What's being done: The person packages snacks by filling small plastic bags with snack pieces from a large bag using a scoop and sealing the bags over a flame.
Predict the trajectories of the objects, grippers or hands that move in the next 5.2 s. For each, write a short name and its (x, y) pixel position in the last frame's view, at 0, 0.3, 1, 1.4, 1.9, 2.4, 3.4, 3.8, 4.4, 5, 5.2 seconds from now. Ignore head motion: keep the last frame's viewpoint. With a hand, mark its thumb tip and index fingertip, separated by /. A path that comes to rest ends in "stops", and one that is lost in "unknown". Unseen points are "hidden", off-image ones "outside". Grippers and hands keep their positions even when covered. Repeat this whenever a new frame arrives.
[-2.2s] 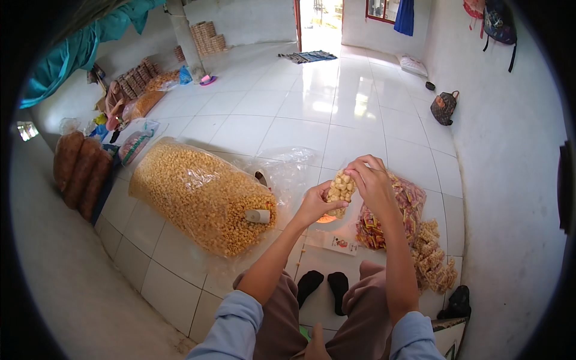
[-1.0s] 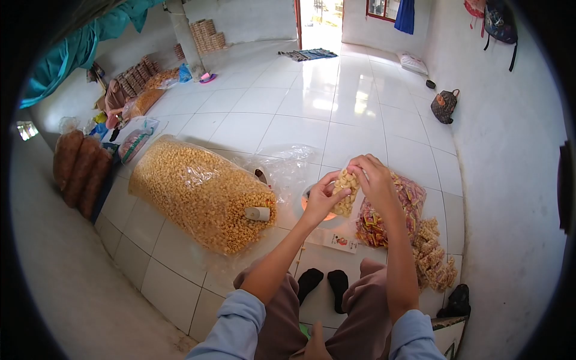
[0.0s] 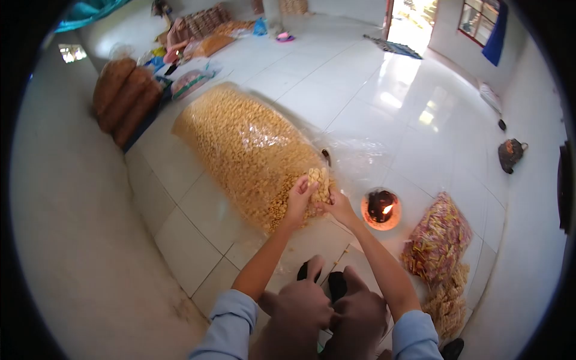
small clear bag filled with snacks: (318, 186) (307, 202) (303, 205) (304, 203) (311, 199) (322, 185) (340, 190) (329, 196) (298, 201) (302, 213) (300, 215)
left hand: (318, 186)/(317, 179) (303, 198)/(303, 198) (296, 198)/(297, 201) (303, 194)/(301, 193) (311, 194)/(309, 191) (322, 181)/(318, 172) (341, 174)/(337, 163) (321, 161)/(319, 164) (293, 185)/(292, 183) (296, 199)/(295, 200) (294, 201)/(291, 201)
right hand: (316, 204)/(320, 194) (308, 198)/(309, 197) (302, 201)/(304, 201) (302, 209)/(306, 199) (310, 206)/(314, 197) (319, 202)/(324, 189) (351, 165)/(354, 166) (333, 172)/(334, 166) (300, 188)/(300, 189) (303, 196)/(305, 199) (299, 202)/(300, 203)

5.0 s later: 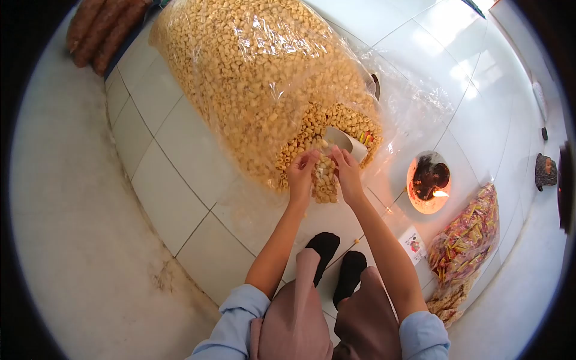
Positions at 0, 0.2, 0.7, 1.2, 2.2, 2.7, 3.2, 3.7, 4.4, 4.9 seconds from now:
small clear bag filled with snacks: (324, 177) (320, 178) (318, 180) (318, 180) (492, 318) (488, 352) (486, 319) (488, 338) (495, 348) (501, 340)
left hand: (317, 153)/(315, 152) (313, 154)/(308, 152) (311, 160)/(310, 156) (309, 160)/(308, 154) (528, 292)/(529, 278) unknown
right hand: (330, 151)/(331, 155) (322, 158)/(322, 159) (322, 165)/(319, 161) (330, 152)/(326, 156) (532, 300)/(533, 290) unknown

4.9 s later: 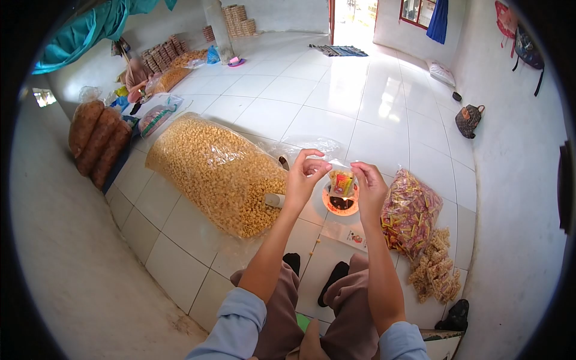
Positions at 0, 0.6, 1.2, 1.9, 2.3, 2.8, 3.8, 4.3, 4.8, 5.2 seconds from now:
small clear bag filled with snacks: (341, 182) (337, 183) (337, 189) (347, 199) (346, 218) (345, 223) (342, 221) (340, 221) (340, 223) (346, 222)
left hand: (329, 166)/(322, 160) (324, 170)/(324, 163) (324, 174)/(322, 168) (343, 177)/(342, 176) (341, 204)/(341, 205) (338, 212)/(338, 213) stops
right hand: (356, 169)/(354, 166) (353, 171)/(353, 164) (351, 176)/(351, 173) (356, 180)/(355, 180) (352, 203)/(350, 204) (349, 209)/(349, 211) stops

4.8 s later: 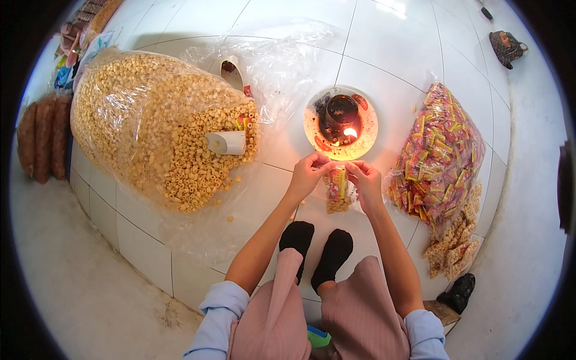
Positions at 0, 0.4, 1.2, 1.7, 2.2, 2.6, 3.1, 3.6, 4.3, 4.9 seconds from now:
small clear bag filled with snacks: (337, 189) (348, 186) (346, 178) (350, 172) (351, 168) (353, 165) (357, 161) (354, 180) (352, 181) (347, 179)
left hand: (334, 164)/(331, 165) (332, 165)/(332, 166) (327, 158)/(327, 159) (323, 154)/(325, 157) unknown
right hand: (350, 163)/(347, 164) (355, 159)/(353, 160) (353, 150)/(350, 151) (352, 145)/(348, 146) (352, 141)/(349, 141) (354, 139)/(353, 138) (364, 136)/(362, 136) (367, 178)/(367, 169) (382, 164)/(382, 156) (365, 159)/(363, 157)

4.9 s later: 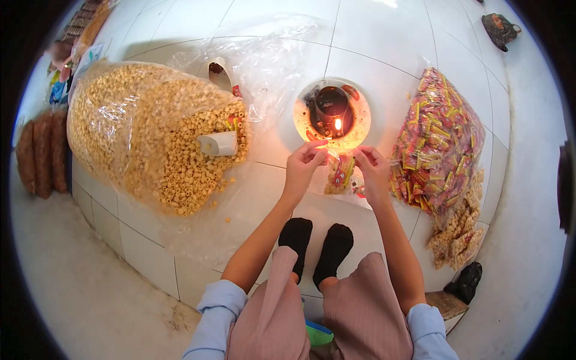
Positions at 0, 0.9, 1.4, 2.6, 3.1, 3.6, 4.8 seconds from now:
small clear bag filled with snacks: (340, 173) (341, 159) (341, 155) (337, 166) (383, 290) outside (438, 344)
left hand: (327, 151)/(328, 147) (322, 136)/(323, 136) (323, 135)/(324, 132) (318, 147)/(303, 150) (260, 293)/(185, 252) unknown
right hand: (358, 150)/(356, 149) (355, 134)/(352, 134) (355, 132)/(352, 130) (350, 143)/(351, 141) (424, 326)/(431, 323) unknown

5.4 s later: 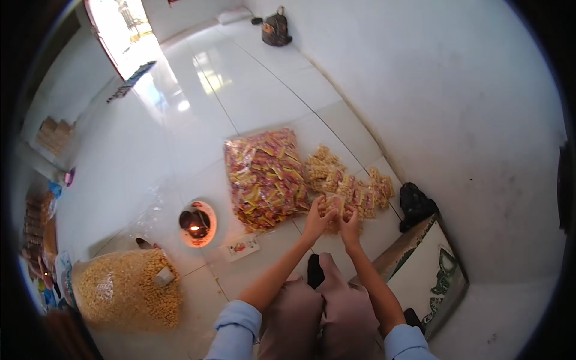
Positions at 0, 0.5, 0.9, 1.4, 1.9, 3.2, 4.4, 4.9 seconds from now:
small clear bag filled with snacks: (334, 214) (369, 205) (368, 227) (359, 242) stops
small empty clear plastic bag: hidden hidden hidden hidden (211, 263) (125, 229) (149, 267) (153, 269)
left hand: (334, 207)/(325, 201) (366, 203)/(367, 197) (303, 211)/(302, 206) (218, 293)/(218, 290) (208, 272)/(206, 272) (100, 264)/(83, 265) (143, 264)/(138, 262) (147, 268)/(140, 259)
right hand: (335, 211)/(344, 206) (369, 205)/(377, 200) (357, 221)/(359, 216) (283, 253)/(280, 253) (222, 261)/(220, 256) (134, 219)/(136, 212) (160, 249)/(149, 248) (155, 257)/(149, 251)

